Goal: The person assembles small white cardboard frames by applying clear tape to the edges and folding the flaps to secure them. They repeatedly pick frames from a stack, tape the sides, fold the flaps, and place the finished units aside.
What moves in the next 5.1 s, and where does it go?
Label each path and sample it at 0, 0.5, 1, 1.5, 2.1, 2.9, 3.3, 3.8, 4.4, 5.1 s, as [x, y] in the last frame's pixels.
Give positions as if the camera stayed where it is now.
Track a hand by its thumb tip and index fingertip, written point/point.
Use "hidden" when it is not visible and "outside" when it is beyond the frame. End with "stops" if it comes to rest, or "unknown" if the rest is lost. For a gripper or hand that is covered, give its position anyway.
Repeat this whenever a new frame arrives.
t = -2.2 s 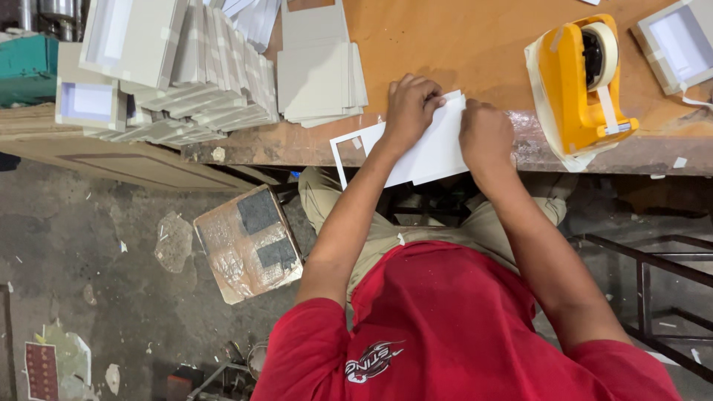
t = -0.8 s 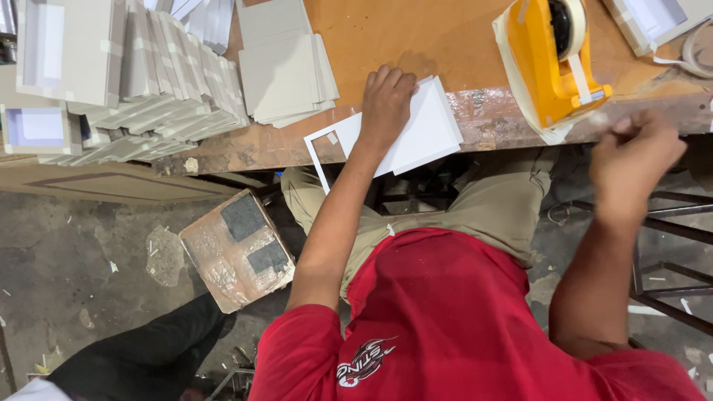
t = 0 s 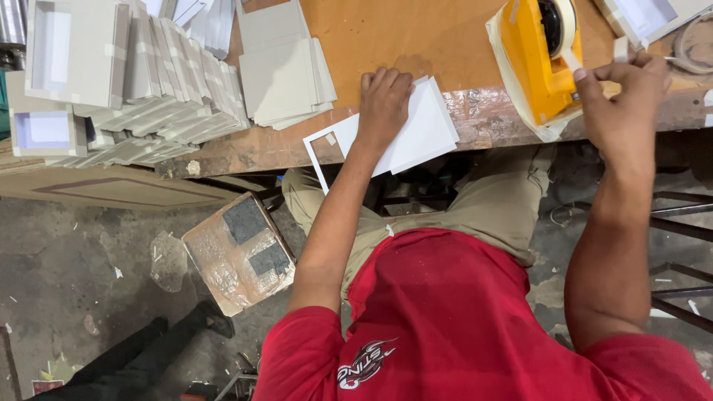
white cardboard box frame with window: [393, 133] [394, 132] [388, 132] [401, 108] [373, 94] [368, 92] [368, 92] [374, 100] [388, 136] [386, 139]
strip of tape: [621, 49] [621, 102] [566, 134] [483, 84] [464, 66] [447, 78] [446, 79] [435, 69] [424, 60] [420, 64]
strip of tape: [572, 61] [583, 101] [553, 148] [483, 110] [466, 84] [449, 92] [445, 92] [456, 76] hidden hidden
left hand: [411, 87]/[410, 83] [412, 88]/[410, 83] [410, 97]/[419, 88] [429, 121]/[428, 122] [431, 102]/[432, 92] [432, 105]/[429, 98] [431, 105]/[429, 97] [426, 95]/[429, 79] [381, 84]/[378, 84] [395, 82]/[401, 73]
right hand: [582, 85]/[593, 84] [590, 119]/[605, 122] [562, 151]/[558, 148] [496, 107]/[486, 115] [473, 84]/[468, 83] [456, 87]/[467, 98] [452, 89]/[463, 96] [472, 53]/[504, 84] [423, 88]/[425, 80] [418, 95]/[418, 87]

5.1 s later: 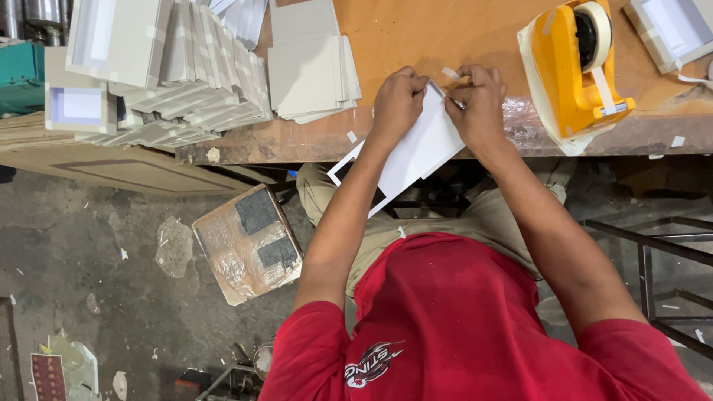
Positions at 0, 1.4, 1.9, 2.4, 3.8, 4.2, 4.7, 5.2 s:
white cardboard box frame with window: [409, 145] [449, 139] [449, 150] [447, 150] [440, 149] [455, 166] [452, 167] [450, 166]
strip of tape: [450, 74] [519, 89] [506, 136] [499, 137] [461, 68] hidden hidden hidden
left hand: [423, 89]/[430, 81] [424, 119]/[444, 89] [435, 141]/[454, 116] [434, 144]/[450, 120] [378, 126]/[391, 96] [411, 124]/[408, 113] [423, 105]/[426, 98] [431, 101]/[434, 94]
right hand: [445, 103]/[446, 96] [534, 89]/[542, 51] [514, 135]/[516, 86] [509, 138]/[508, 91] [495, 100]/[502, 80] [448, 113]/[445, 103] stops

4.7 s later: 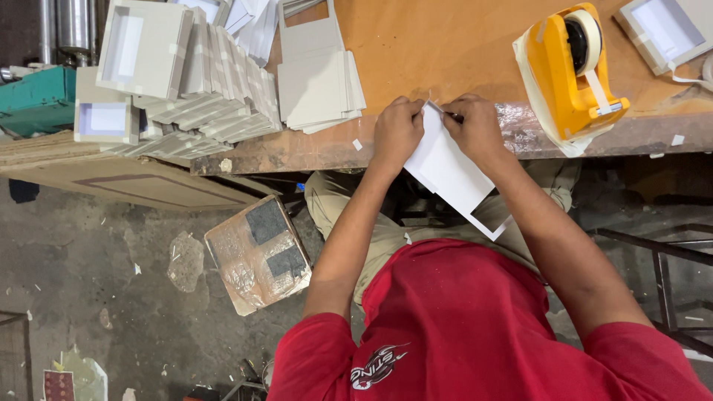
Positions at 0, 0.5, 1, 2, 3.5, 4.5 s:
white cardboard box frame with window: [451, 170] [448, 169] [460, 169] [421, 101] [426, 97] [443, 136]
left hand: [420, 111]/[423, 105] [428, 107]/[431, 100] [409, 127]/[408, 127] [383, 152]/[381, 154] [404, 111]/[403, 104] [416, 122]/[413, 119]
right hand: [445, 117]/[444, 108] [443, 118]/[440, 108] [435, 132]/[438, 119] [617, 108]/[627, 106] [464, 120]/[468, 107] [470, 126]/[477, 107]

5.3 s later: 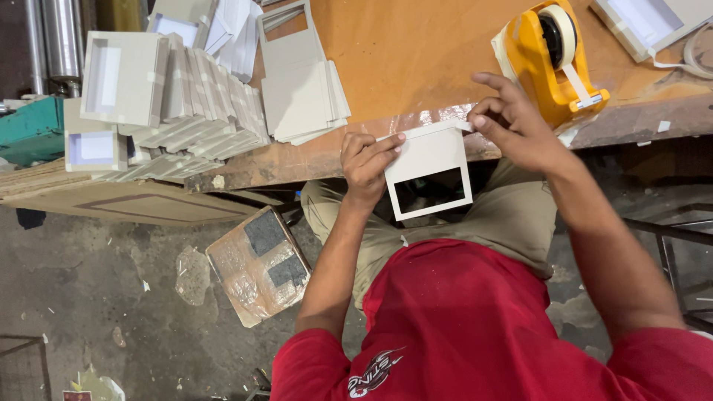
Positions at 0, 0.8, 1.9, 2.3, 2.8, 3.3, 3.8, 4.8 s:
white cardboard box frame with window: [428, 167] [426, 172] [428, 172] [428, 173] [428, 173] [408, 140] stops
left hand: [398, 148]/[395, 150] [400, 153]/[395, 154] [401, 153]/[396, 154] [401, 153]/[396, 155] [401, 154]/[396, 156] [375, 128]/[372, 127] [385, 128]/[378, 113] [387, 131]/[381, 117]
right hand: [475, 122]/[476, 79] [461, 125]/[447, 93] [466, 122]/[465, 106] [461, 124]/[461, 105] [455, 128]/[460, 107] [457, 105]/[456, 100] [433, 117]/[434, 111] [431, 115]/[431, 108]

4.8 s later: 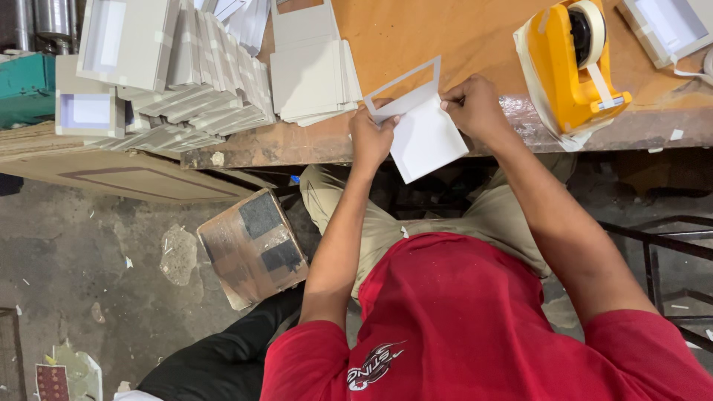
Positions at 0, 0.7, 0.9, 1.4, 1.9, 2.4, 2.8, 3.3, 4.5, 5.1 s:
white cardboard box frame with window: [418, 125] [421, 121] [422, 123] [422, 120] [420, 118] [440, 122] [427, 102] [446, 99] [447, 103] [422, 95]
strip of tape: hidden [596, 77] [607, 69] [609, 112] hidden hidden hidden hidden hidden hidden
left hand: [395, 118]/[390, 102] [391, 129]/[383, 113] [393, 130]/[387, 118] [393, 129]/[387, 117] [406, 150]/[373, 115] [402, 132]/[374, 108] [395, 114]/[397, 124] [411, 98]/[413, 109] [416, 104]/[416, 112] [384, 96]/[394, 104]
right hand: [442, 103]/[442, 96] [600, 93]/[611, 90] [617, 79]/[620, 81] [618, 124]/[651, 125] [498, 176]/[516, 151] [462, 167]/[462, 154] [480, 157]/[487, 130] [481, 151]/[494, 116] [477, 155]/[493, 124] [460, 164]/[457, 149]

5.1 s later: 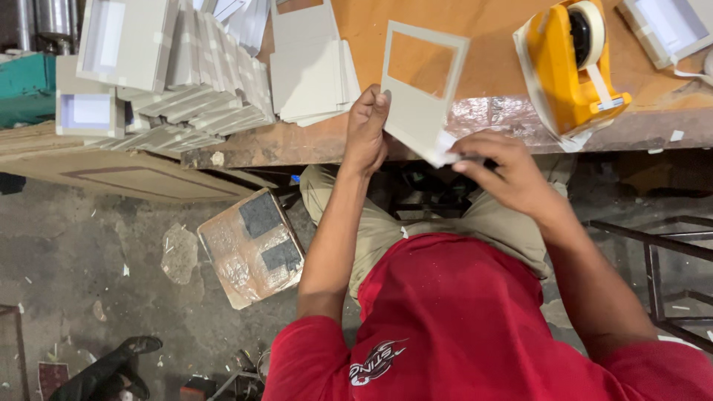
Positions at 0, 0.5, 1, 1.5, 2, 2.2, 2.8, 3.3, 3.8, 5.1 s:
white cardboard box frame with window: [421, 95] [436, 107] [435, 114] [435, 117] [438, 116] [435, 115] [432, 111] [429, 111] [443, 119] [435, 111]
left hand: [383, 96]/[393, 104] [393, 146]/[389, 127] [392, 139]/[394, 134] [393, 138]/[394, 133] [398, 147]/[398, 140] [404, 162]/[404, 145] [418, 170]/[400, 138] [384, 154]/[367, 138] [434, 153]/[434, 136] [438, 161]/[435, 151]
right hand: [459, 164]/[456, 150] [413, 151]/[411, 143] [410, 152]/[399, 137] [410, 152]/[399, 138] [410, 151]/[404, 141] [415, 157]/[404, 141] [417, 157]/[403, 141] [449, 129]/[461, 107] [483, 130]/[486, 115] [597, 87]/[613, 84]

